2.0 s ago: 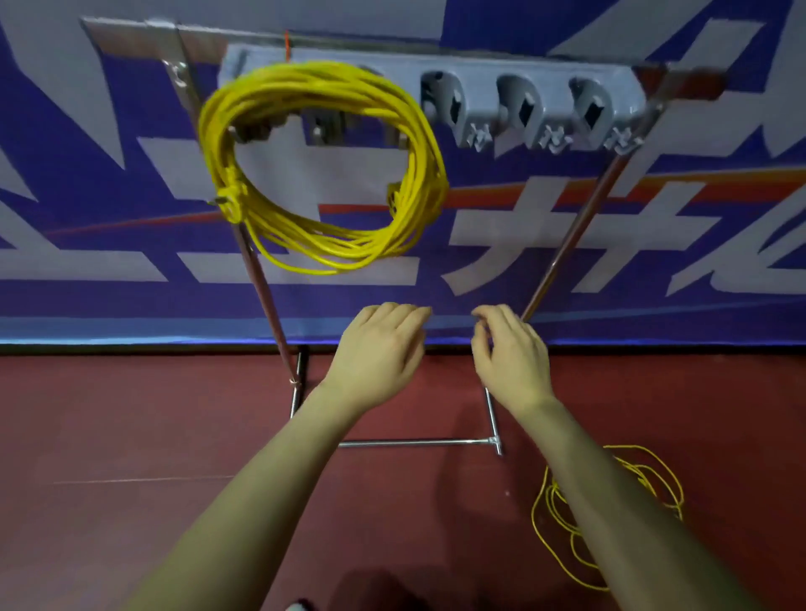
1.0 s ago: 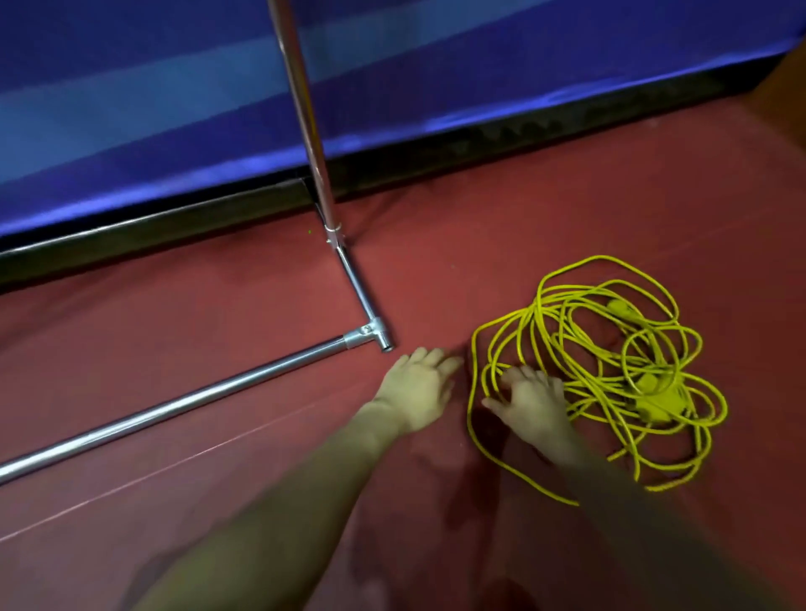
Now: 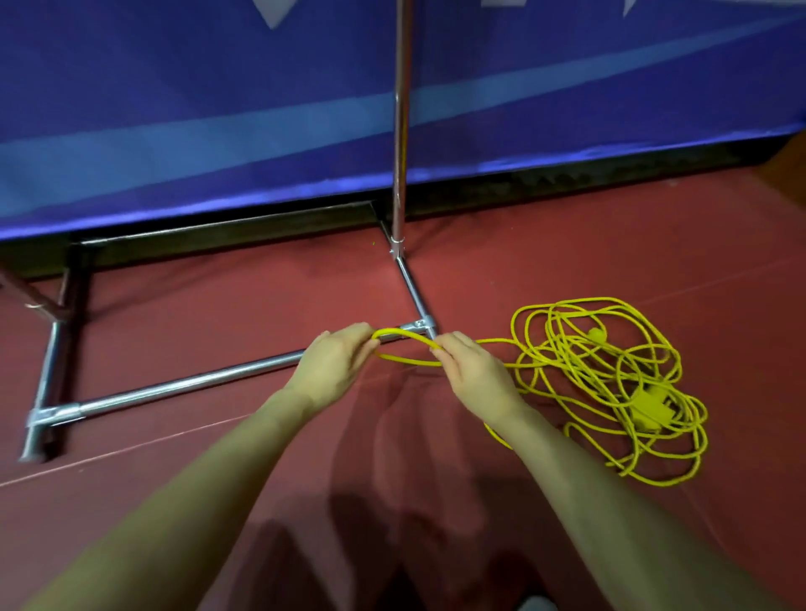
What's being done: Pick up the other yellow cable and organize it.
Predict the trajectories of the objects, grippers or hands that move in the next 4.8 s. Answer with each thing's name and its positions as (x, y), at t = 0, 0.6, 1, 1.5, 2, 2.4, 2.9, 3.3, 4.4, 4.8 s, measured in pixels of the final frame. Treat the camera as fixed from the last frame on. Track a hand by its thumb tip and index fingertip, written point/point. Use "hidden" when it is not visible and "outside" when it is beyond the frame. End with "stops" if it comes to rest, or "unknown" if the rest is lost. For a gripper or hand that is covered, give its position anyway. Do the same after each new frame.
loose yellow extension cable: (592, 375) (483, 556) (528, 522) (583, 378) (554, 379) (555, 385) (463, 379) (465, 410) (331, 543) outside
left hand: (377, 338)/(366, 350) (99, 350)/(105, 374) (213, 388)/(213, 389) (433, 363)/(432, 370) (494, 373)/(499, 369) (488, 388)/(481, 373) (370, 375)/(369, 373) (460, 382)/(457, 354) (120, 182)/(162, 200) (100, 341)/(74, 269)
right hand: (435, 346)/(432, 347) (151, 319)/(141, 304) (274, 382)/(272, 372) (512, 356)/(510, 348) (539, 375)/(555, 363) (497, 383)/(498, 370) (412, 372)/(411, 360) (494, 382)/(513, 375) (256, 243)/(265, 259) (49, 41)/(95, 125)

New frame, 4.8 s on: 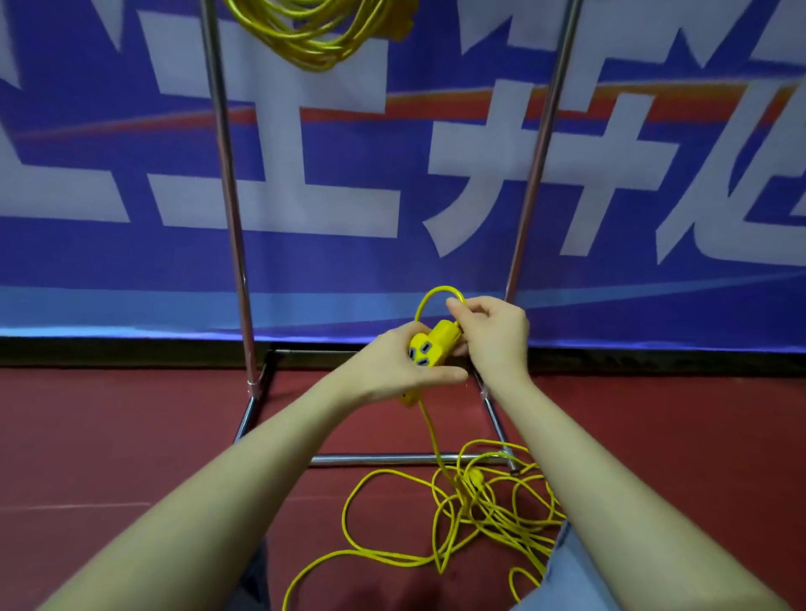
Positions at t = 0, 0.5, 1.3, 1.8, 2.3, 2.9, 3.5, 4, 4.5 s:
loose yellow extension cable: (460, 491) (448, 483) (437, 490) (428, 491) (422, 487) (449, 494) (435, 486) (428, 478) (418, 479)
left hand: (461, 372)/(441, 354) (404, 361)/(401, 344) (363, 337)/(374, 358) (332, 308)/(334, 329) (349, 329)/(368, 376) (308, 294)/(322, 295) (283, 294)/(272, 290) (292, 291)/(279, 283) (280, 293)/(281, 286)
right hand: (451, 298)/(453, 317) (435, 317)/(431, 340) (382, 353)/(389, 369) (394, 365)/(395, 388) (367, 347)/(368, 370) (397, 359)/(396, 381) (375, 371)/(371, 393) (363, 378)/(364, 405) (355, 377)/(353, 401)

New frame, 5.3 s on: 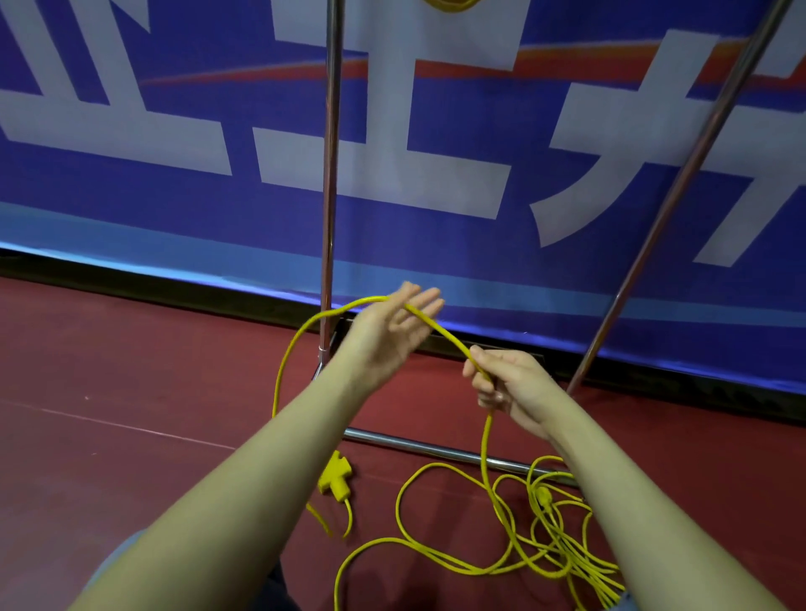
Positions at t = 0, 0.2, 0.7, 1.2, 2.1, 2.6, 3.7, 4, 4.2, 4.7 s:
loose yellow extension cable: (504, 514) (506, 507) (520, 507) (536, 511) (529, 516) (531, 519) (528, 521) (529, 521) (531, 517) (533, 515)
left hand: (411, 287)/(423, 288) (421, 285)/(428, 274) (447, 301)/(445, 292) (461, 311)/(457, 302) (429, 285)/(426, 273) (444, 304)/(443, 289) (447, 316)/(445, 308) (394, 286)/(385, 275) (421, 303)/(419, 296) (385, 276)/(378, 269)
right hand: (468, 349)/(465, 375) (470, 343)/(460, 375) (463, 350)/(456, 376) (482, 347)/(475, 370) (485, 349)/(476, 384) (477, 341)/(467, 366) (479, 355)/(473, 385) (479, 370)/(474, 404) (485, 361)/(481, 392) (483, 383)/(480, 423)

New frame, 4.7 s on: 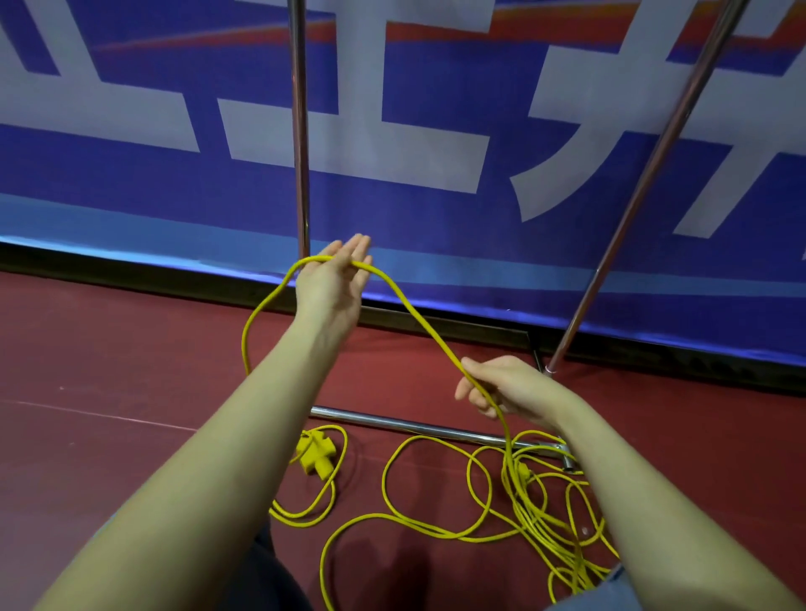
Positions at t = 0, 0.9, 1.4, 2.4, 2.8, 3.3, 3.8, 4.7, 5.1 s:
loose yellow extension cable: (506, 485) (506, 486) (500, 495) (492, 490) (494, 489) (494, 484) (485, 483) (464, 493) (453, 493)
left hand: (356, 252)/(350, 245) (422, 280)/(408, 270) (395, 256)/(398, 244) (431, 276)/(425, 268) (406, 246)/(397, 233) (444, 266)/(445, 259) (400, 234)/(401, 228) (436, 268)/(440, 260) (339, 216)/(357, 208)
right hand: (458, 359)/(456, 398) (456, 347)/(447, 369) (460, 354)/(449, 376) (464, 321)/(458, 347) (463, 335)/(454, 364) (472, 295)/(462, 328) (460, 324)/(454, 360) (453, 297)/(444, 331) (452, 338)/(447, 369)

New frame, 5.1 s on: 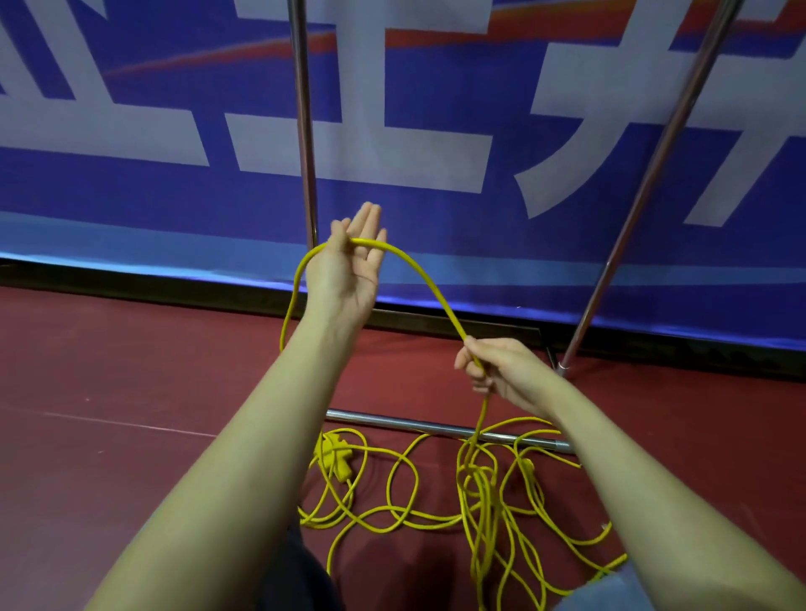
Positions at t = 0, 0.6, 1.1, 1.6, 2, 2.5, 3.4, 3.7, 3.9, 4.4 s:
left hand: (347, 223)/(363, 214) (352, 244)/(365, 232) (414, 255)/(413, 246) (440, 276)/(441, 273) (373, 236)/(378, 223) (417, 248)/(407, 233) (395, 258)/(407, 253) (444, 284)/(438, 274) (396, 253)/(385, 247) (443, 291)/(446, 284)
right hand: (462, 338)/(458, 369) (459, 344)/(456, 375) (463, 325)/(462, 364) (473, 319)/(472, 351) (474, 346)/(471, 376) (471, 325)/(465, 360) (479, 339)/(475, 359) (476, 322)/(470, 349) (479, 339)/(477, 370) (471, 329)/(472, 360)

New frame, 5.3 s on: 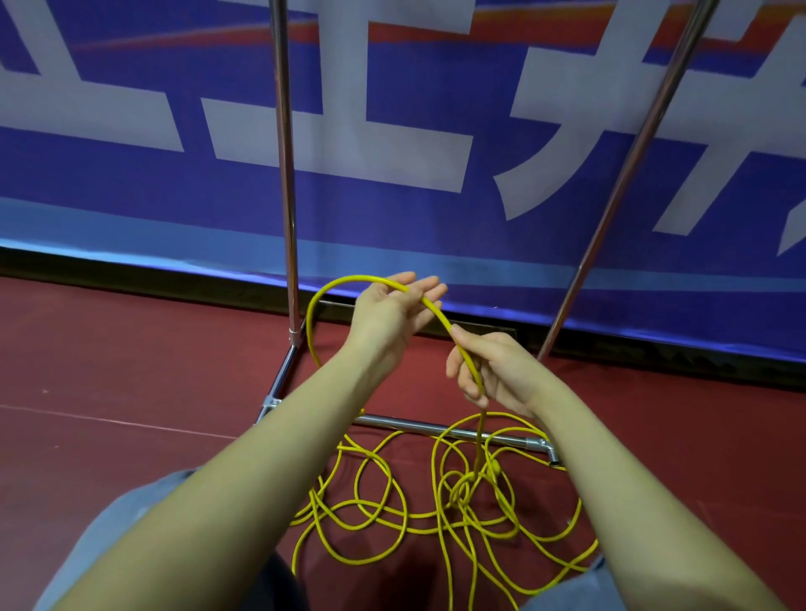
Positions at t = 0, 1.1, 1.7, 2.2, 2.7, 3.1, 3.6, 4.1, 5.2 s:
left hand: (421, 288)/(417, 278) (350, 283)/(352, 281) (377, 275)/(363, 261) (434, 293)/(422, 281) (369, 273)/(373, 272) (425, 297)/(415, 278) (388, 280)/(377, 275) (425, 294)/(419, 284) (373, 266)/(375, 266)
right hand: (448, 328)/(449, 374) (447, 351)/(437, 376) (449, 345)/(440, 379) (447, 334)/(437, 355) (446, 356)/(435, 368) (446, 345)/(431, 359) (450, 361)/(457, 368) (456, 340)/(462, 357) (451, 340)/(446, 360)

